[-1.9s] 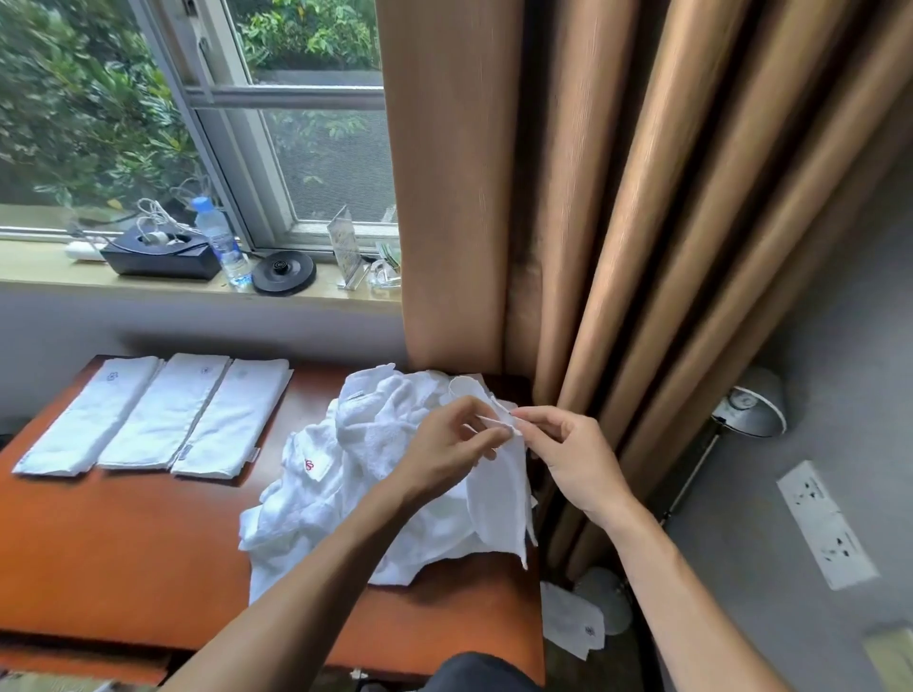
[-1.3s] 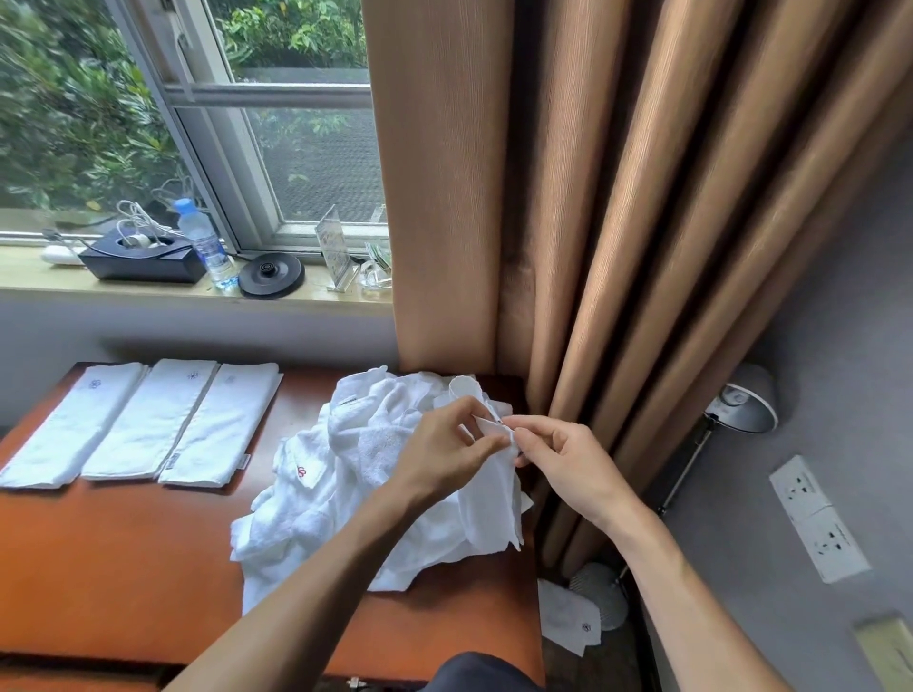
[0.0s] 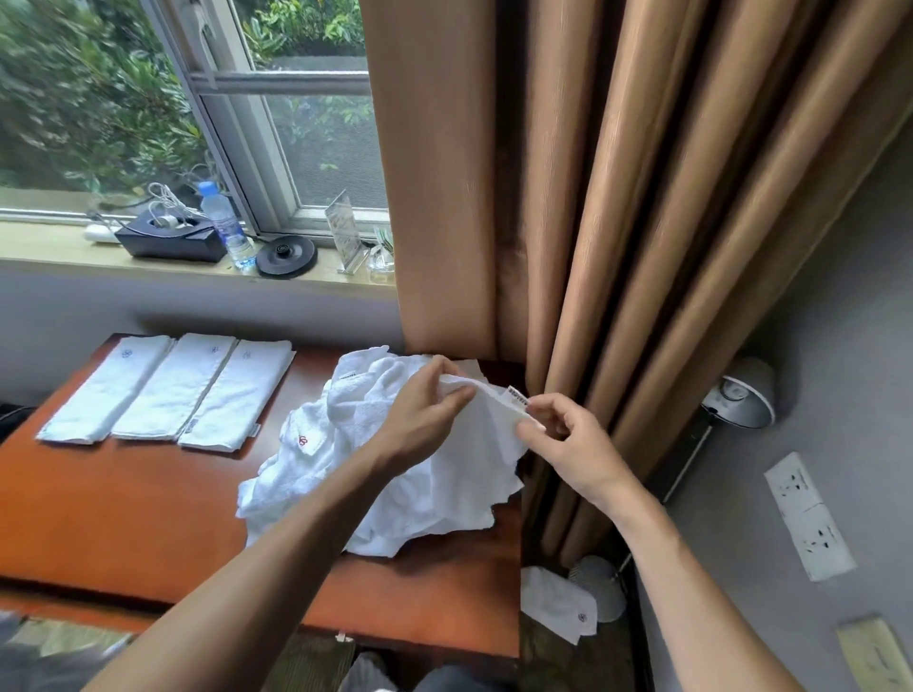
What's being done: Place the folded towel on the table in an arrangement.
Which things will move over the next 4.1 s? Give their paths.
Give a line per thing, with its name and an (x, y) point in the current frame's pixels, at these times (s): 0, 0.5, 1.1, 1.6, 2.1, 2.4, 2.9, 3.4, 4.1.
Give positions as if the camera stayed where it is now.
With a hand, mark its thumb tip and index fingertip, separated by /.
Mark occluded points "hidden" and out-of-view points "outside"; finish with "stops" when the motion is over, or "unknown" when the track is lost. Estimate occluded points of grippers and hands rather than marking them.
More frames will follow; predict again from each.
white towel with red flower: (482, 439) (429, 481) (265, 508) (34, 575) outside outside outside (16, 385) (126, 392)
left hand: (470, 387)/(462, 390) (381, 414)/(392, 403) (165, 477)/(167, 463) outside outside outside outside outside (89, 358)/(94, 347)
right hand: (516, 425)/(519, 417) (458, 406)/(460, 405) (275, 454)/(267, 449) outside outside outside outside outside (117, 368)/(122, 362)

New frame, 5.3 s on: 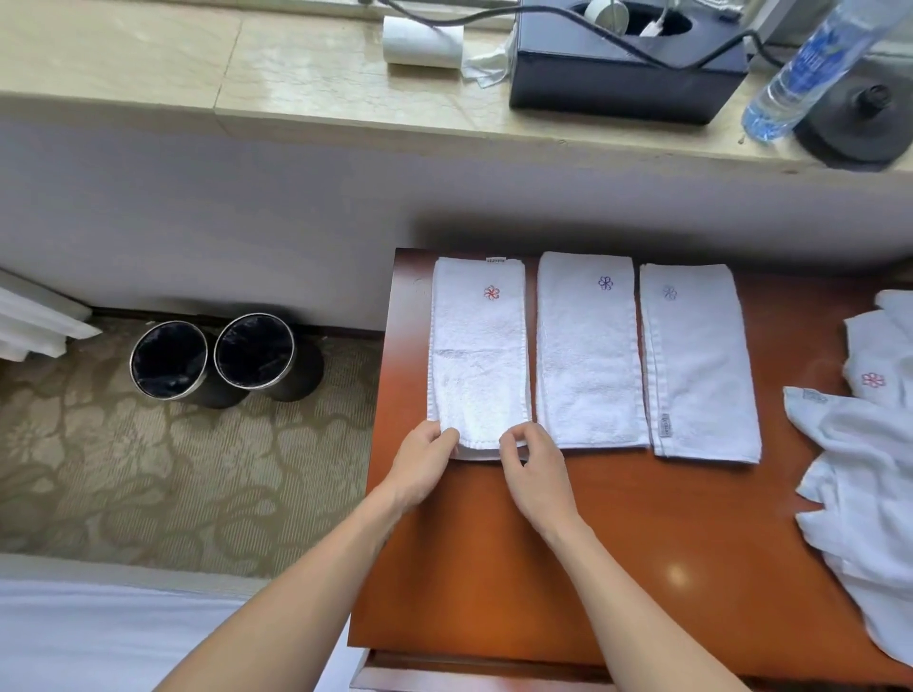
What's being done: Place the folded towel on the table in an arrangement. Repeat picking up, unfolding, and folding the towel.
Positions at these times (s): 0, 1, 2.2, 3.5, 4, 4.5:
left hand: (455, 432)/(454, 450) (448, 481)/(444, 440) outside outside outside outside
right hand: (505, 436)/(500, 443) (550, 492)/(542, 458) outside outside outside outside

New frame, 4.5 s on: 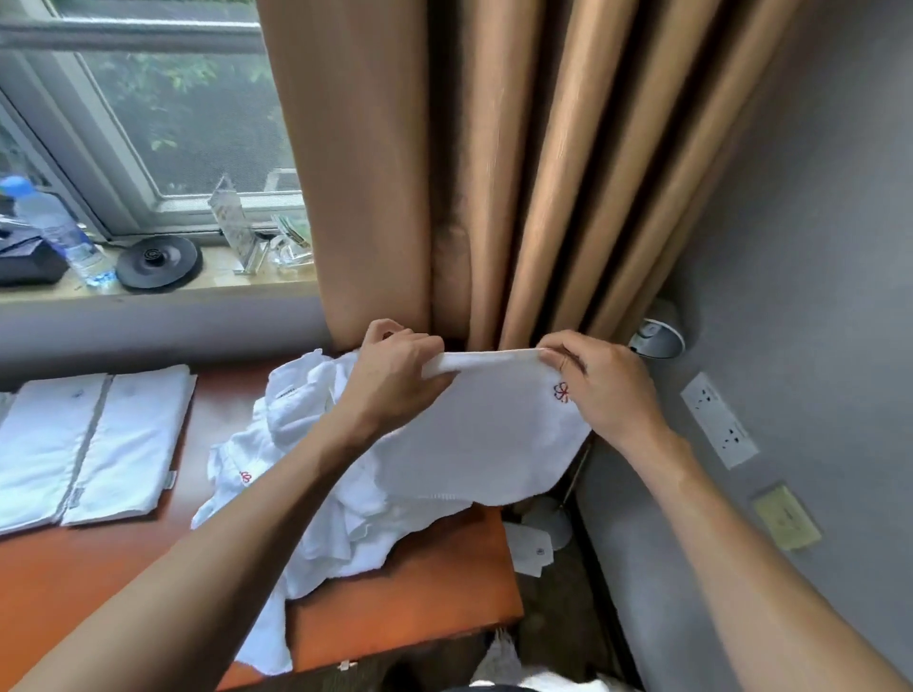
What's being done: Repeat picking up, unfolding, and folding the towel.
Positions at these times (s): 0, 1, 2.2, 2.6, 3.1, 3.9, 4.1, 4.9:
white towel with red flower: (482, 425) (590, 503) (620, 504) (618, 518) (666, 534) (641, 527) (641, 515) (640, 495)
left hand: (447, 365)/(421, 374) (579, 461)/(585, 427) (620, 448)/(609, 454) (617, 448)/(605, 453) (658, 461)/(645, 452) (614, 418)/(628, 415) (616, 414)/(645, 416) (597, 415)/(619, 418)
right hand: (546, 348)/(540, 346) (597, 436)/(590, 426) (634, 454)/(631, 422) (639, 460)/(632, 424) (643, 457)/(646, 422) (649, 445)/(672, 438) (652, 450)/(673, 447) (663, 439)/(669, 426)

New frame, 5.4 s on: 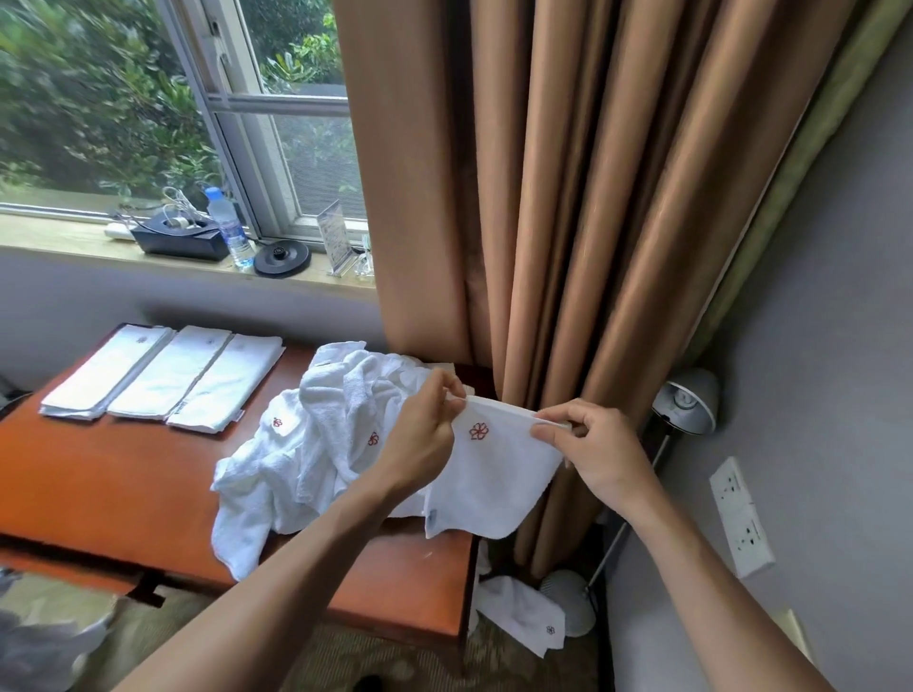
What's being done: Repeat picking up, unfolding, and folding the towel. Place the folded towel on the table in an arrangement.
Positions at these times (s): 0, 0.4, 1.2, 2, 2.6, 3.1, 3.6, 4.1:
white towel with red flower: (489, 468) (441, 459) (215, 450) (121, 426) (123, 368) (71, 354) (107, 366) (145, 367)
left hand: (449, 402)/(461, 404) (390, 389)/(404, 385) (134, 391)/(145, 382) (54, 365)/(55, 369) (62, 326)/(67, 330) (32, 308)/(31, 307) (79, 310)/(77, 310) (132, 307)/(131, 308)
right hand: (534, 423)/(534, 421) (485, 397)/(482, 376) (247, 388)/(236, 393) (138, 363)/(114, 358) (131, 331)/(127, 337) (86, 318)/(75, 315) (126, 320)/(120, 318) (166, 317)/(165, 315)

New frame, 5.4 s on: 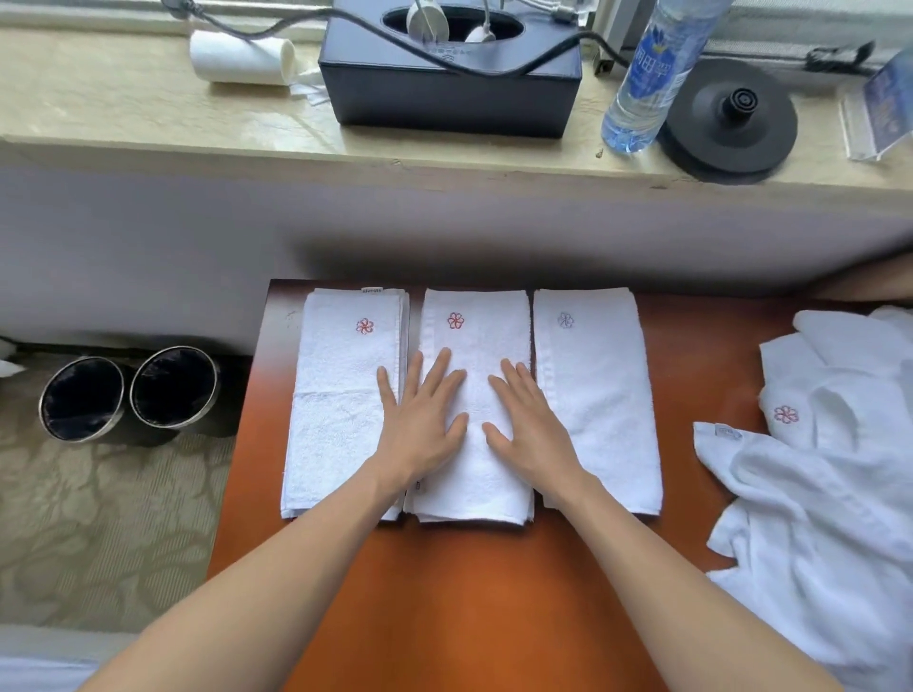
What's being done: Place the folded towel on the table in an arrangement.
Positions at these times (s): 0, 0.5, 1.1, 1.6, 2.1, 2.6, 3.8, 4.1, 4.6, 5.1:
white towel with red flower: (475, 404) (457, 400) stops
left hand: (463, 410)/(460, 367) (491, 481)/(490, 424) outside/(893, 622) outside outside outside outside outside outside outside
right hand: (486, 421)/(494, 371) (539, 500)/(535, 448) outside outside outside outside outside outside outside outside

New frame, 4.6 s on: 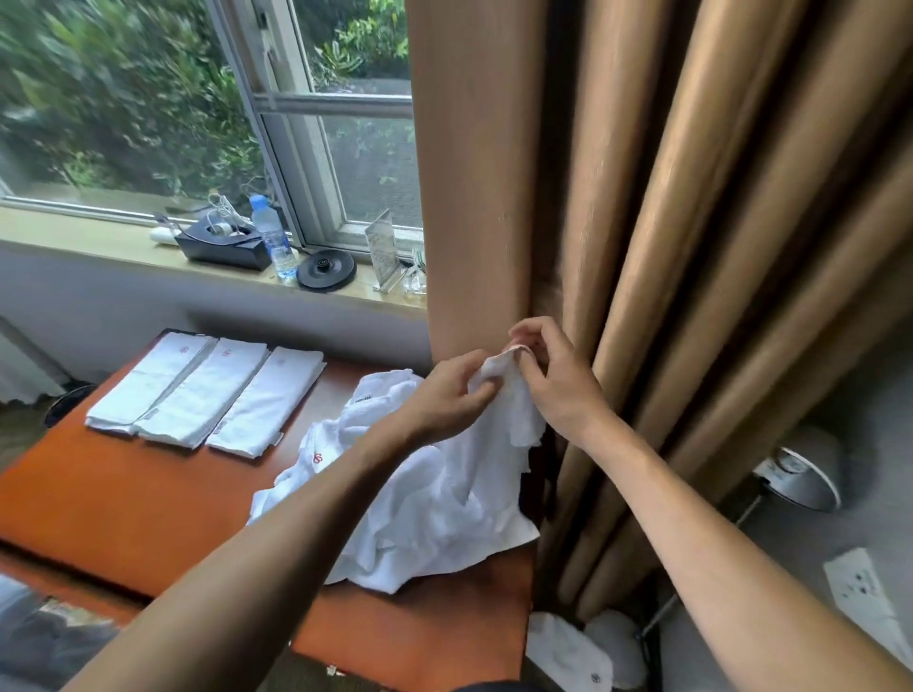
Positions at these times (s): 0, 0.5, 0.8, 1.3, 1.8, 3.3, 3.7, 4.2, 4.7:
white towel with red flower: (492, 435) (509, 463) (521, 475) (520, 484) (511, 448) (506, 490) (526, 498) (503, 479) (506, 466)
left hand: (495, 377)/(489, 385) (522, 396)/(518, 395) (515, 392)/(517, 401) (541, 408)/(543, 410) (482, 382)/(486, 410) (474, 442)/(487, 441) (526, 455)/(520, 446) (467, 427)/(482, 426) (452, 406)/(466, 408)
right hand: (523, 352)/(514, 337) (556, 392)/(546, 392) (553, 425)/(559, 412) (554, 418)/(559, 420) (559, 438)/(567, 448) (520, 443)/(544, 455) (521, 439)/(548, 453) (546, 442)/(578, 453) (550, 421)/(554, 409)

